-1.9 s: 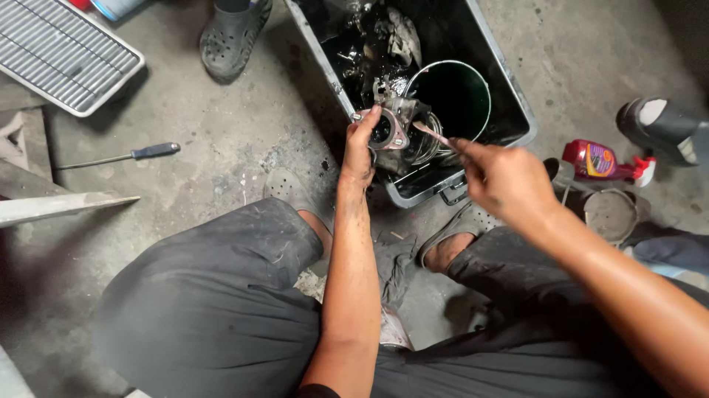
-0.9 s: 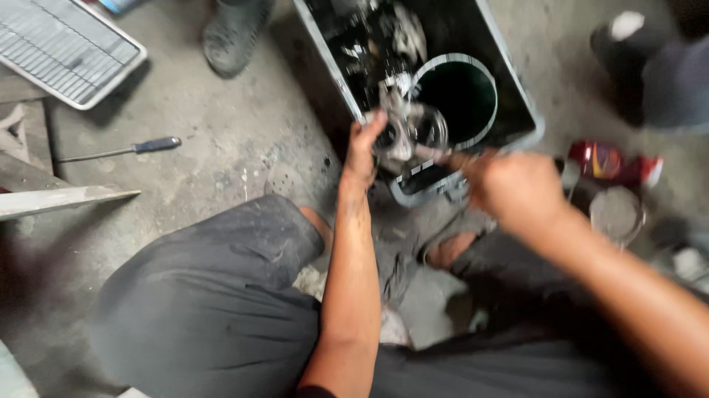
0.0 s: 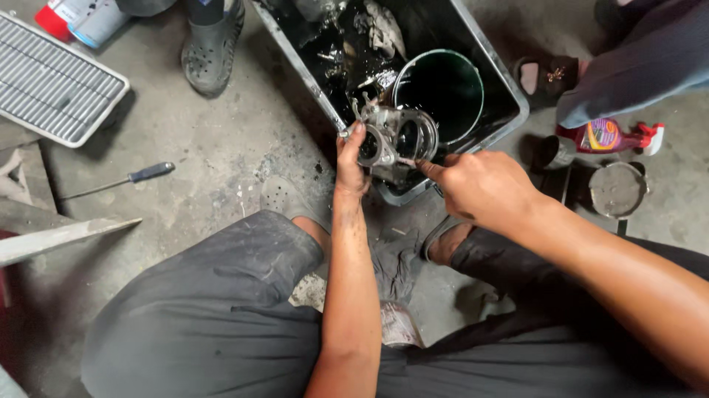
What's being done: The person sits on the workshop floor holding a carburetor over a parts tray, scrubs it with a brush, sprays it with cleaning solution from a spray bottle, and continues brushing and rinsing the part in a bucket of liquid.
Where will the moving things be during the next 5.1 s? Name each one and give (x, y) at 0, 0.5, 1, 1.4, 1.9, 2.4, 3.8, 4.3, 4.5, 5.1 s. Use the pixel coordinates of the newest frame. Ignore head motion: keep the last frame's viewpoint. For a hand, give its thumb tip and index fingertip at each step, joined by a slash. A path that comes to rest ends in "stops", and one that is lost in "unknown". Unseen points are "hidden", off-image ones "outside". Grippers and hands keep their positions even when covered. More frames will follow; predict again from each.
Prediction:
metal carburetor body: (393, 138) (397, 132) (401, 148) (411, 155) (413, 153) (409, 153) (412, 150) (398, 153) (395, 140) (401, 148)
pink toothbrush: (415, 164) (437, 156) (430, 178) (459, 181) (450, 191) (452, 174) (454, 179) (502, 126) (511, 113) (513, 101)
left hand: (365, 128)/(376, 124) (365, 123)/(379, 104) (372, 140)/(385, 121) (385, 143)/(396, 124) (392, 145)/(402, 120) (384, 144)/(395, 124) (384, 140)/(394, 119) (334, 135)/(371, 113) (335, 140)/(367, 115) (358, 167)/(381, 139)
right hand: (463, 187)/(430, 163) (472, 185)/(435, 147) (477, 205)/(445, 171) (493, 203)/(464, 177) (498, 209)/(472, 188) (490, 208)/(475, 194) (483, 199)/(470, 180) (516, 165)/(525, 175) (514, 150)/(521, 158) (477, 163)/(495, 148)

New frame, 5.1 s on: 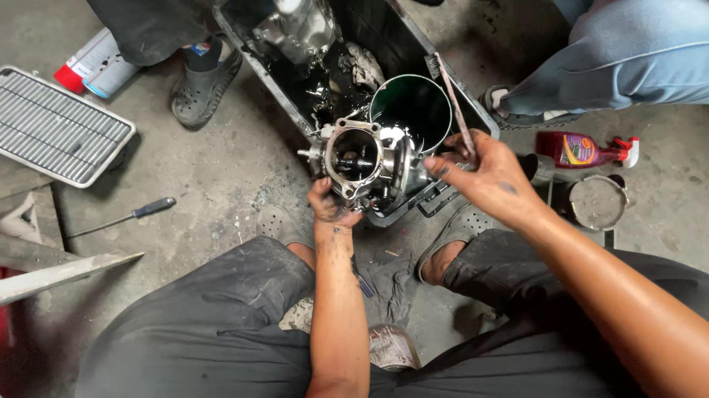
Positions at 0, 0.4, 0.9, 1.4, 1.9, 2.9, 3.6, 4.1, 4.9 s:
metal carburetor body: (363, 158) (384, 154) (354, 142) (346, 140) (342, 154) (357, 205) (344, 198) (343, 203) (351, 196)
pink toothbrush: (455, 105) (457, 123) (437, 126) (443, 227) (429, 268) (426, 147) (443, 160) (458, 166) (414, 291)
left hand: (328, 180)/(349, 153) (347, 156)/(366, 148) (305, 142)/(331, 121) (300, 144)/(325, 121) (298, 157)/(321, 129) (310, 203)/(344, 165) (303, 202)/(338, 166) (304, 206)/(336, 178) (304, 186)/(325, 171)
right hand: (429, 164)/(448, 150) (419, 172)/(425, 153) (427, 161)/(436, 162) (443, 226)/(440, 250) (453, 279)/(450, 274) (441, 163)/(449, 157) (474, 179)/(477, 171) (498, 181)/(488, 173) (443, 293)/(440, 283)

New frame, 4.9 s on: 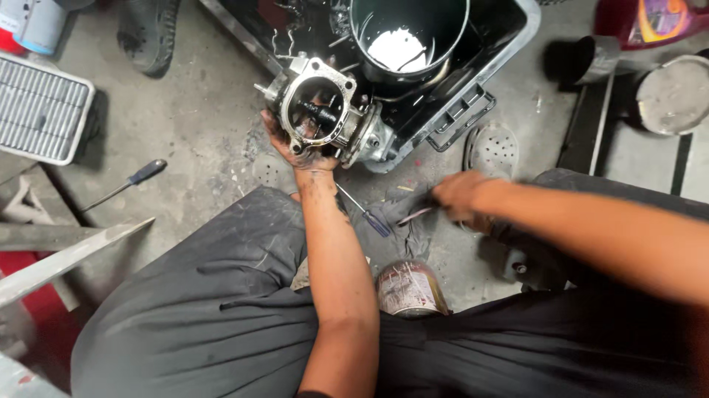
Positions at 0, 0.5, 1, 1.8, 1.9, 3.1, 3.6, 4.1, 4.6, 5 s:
metal carburetor body: (326, 115) (322, 113) (303, 127) (282, 146) (291, 141) (285, 63) (316, 97) (325, 128) (328, 137) (314, 137)
pink toothbrush: (419, 213) (410, 192) stops
red spray bottle with white trigger head: (659, 18) (659, 18) (659, 18) (664, 26) (688, 17) (465, 180) (454, 153) (442, 156) (413, 162) (409, 162)
left hand: (261, 111)/(288, 86) (262, 109)/(282, 87) (250, 132)/(258, 112) (261, 152)/(249, 132) (262, 138)/(250, 118) (294, 104)/outside (322, 147)/(289, 5) (347, 178)/(281, 18) (343, 194)/(296, 42) (330, 189)/(278, 48)
right hand: (450, 216)/(447, 204) (594, 166)/(577, 147) outside outside outside (416, 186)/(421, 172) (400, 168)/(418, 162) (392, 176)/(402, 161) (381, 182)/(394, 167) (384, 186)/(384, 170)

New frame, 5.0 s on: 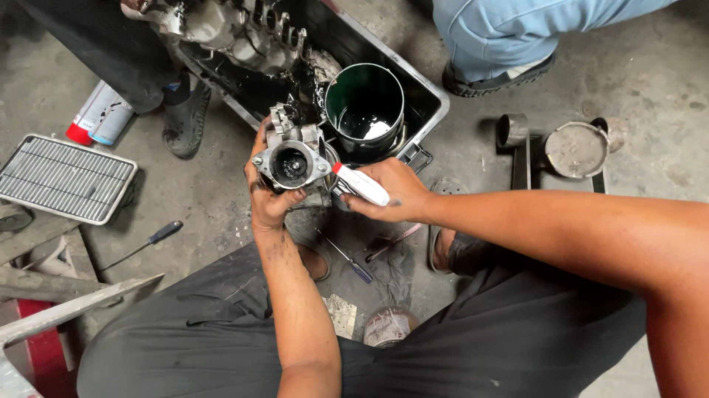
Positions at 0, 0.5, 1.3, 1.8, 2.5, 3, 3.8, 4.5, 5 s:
metal carburetor body: (295, 164) (299, 153) (306, 145) (301, 147) (318, 145) (314, 139) (313, 130) (312, 126) (307, 118)
red spray bottle with white trigger head: (371, 193) (386, 193) (378, 178) (378, 184) (383, 199) (376, 197) (388, 190) (389, 182) (383, 172)
left hand: (303, 192)/(275, 115) (306, 183)/(280, 107) (304, 168)/(285, 110) (295, 171)/(287, 109) (306, 149)/(314, 89) (293, 138)/(306, 82) (278, 134)/(298, 81) (285, 129)/(305, 77) (277, 112)/(291, 67)
right hand: (347, 204)/(349, 195) (360, 201)/(363, 193) (358, 179)/(363, 174) (358, 186)/(362, 182) (343, 194)/(350, 189) (336, 196)/(354, 195) (351, 187)/(355, 184) (354, 175)/(363, 171) (353, 164)/(366, 164)

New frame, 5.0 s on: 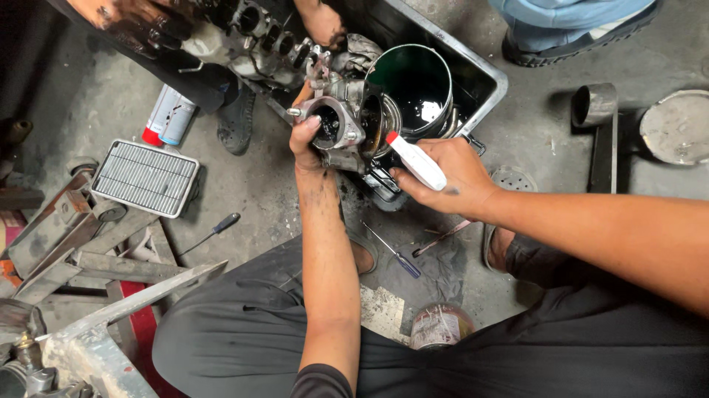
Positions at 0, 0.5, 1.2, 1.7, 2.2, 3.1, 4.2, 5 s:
metal carburetor body: (346, 124) (349, 126) (367, 145) (377, 157) (370, 160) (369, 165) (360, 154) (346, 153)
red spray bottle with white trigger head: (432, 179) (440, 175) (459, 150) (461, 155) (452, 158) (450, 162) (444, 159) (441, 179)
left hand: (312, 122)/(326, 67) (305, 88)/(334, 82) (328, 96)/(366, 99) (345, 107)/(380, 115) (331, 112)/(365, 112) (336, 114)/(369, 119) (329, 114)/(355, 116) (325, 154)/(340, 99)
right hand: (396, 176)/(412, 174) (402, 170)/(403, 153) (431, 160)/(429, 140) (435, 169)/(433, 157) (428, 176)/(421, 157) (425, 175)/(425, 167) (423, 173)/(422, 158) (420, 193)/(429, 182)

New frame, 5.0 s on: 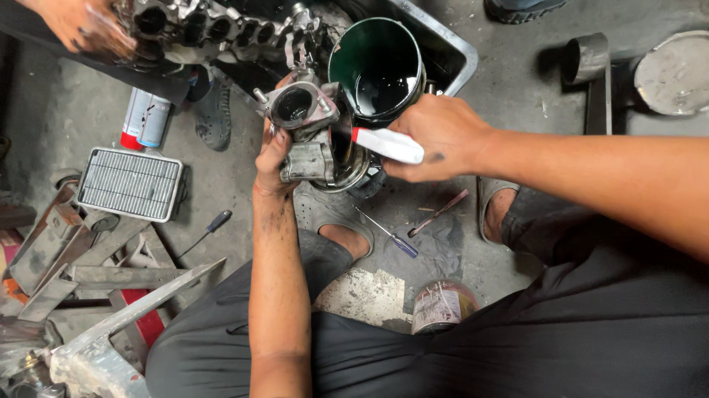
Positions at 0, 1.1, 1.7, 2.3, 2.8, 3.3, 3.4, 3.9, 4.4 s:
metal carburetor body: (311, 133) (304, 136) (291, 132) (283, 129) (274, 121) (274, 124) (271, 122) (272, 113) (261, 118)
red spray bottle with white trigger head: (415, 149) (425, 169) (417, 182) (372, 213) (364, 213) (359, 204) (359, 200) (360, 204) (359, 208)
left hand: (285, 136)/(299, 74) (279, 162)/(300, 55) (249, 160)/(265, 69) (257, 161)/(281, 71) (259, 170)/(285, 80) (247, 160)/(271, 70) (242, 161)/(266, 69) (229, 163)/(250, 72) (214, 169)/(236, 75)
right hand: (394, 166)/(404, 154) (378, 185)/(393, 174) (368, 199)/(368, 181) (315, 200)/(316, 195) (300, 190)/(311, 185) (301, 180)/(317, 183) (300, 178)/(313, 180) (299, 174)/(311, 174) (297, 182)/(318, 186)

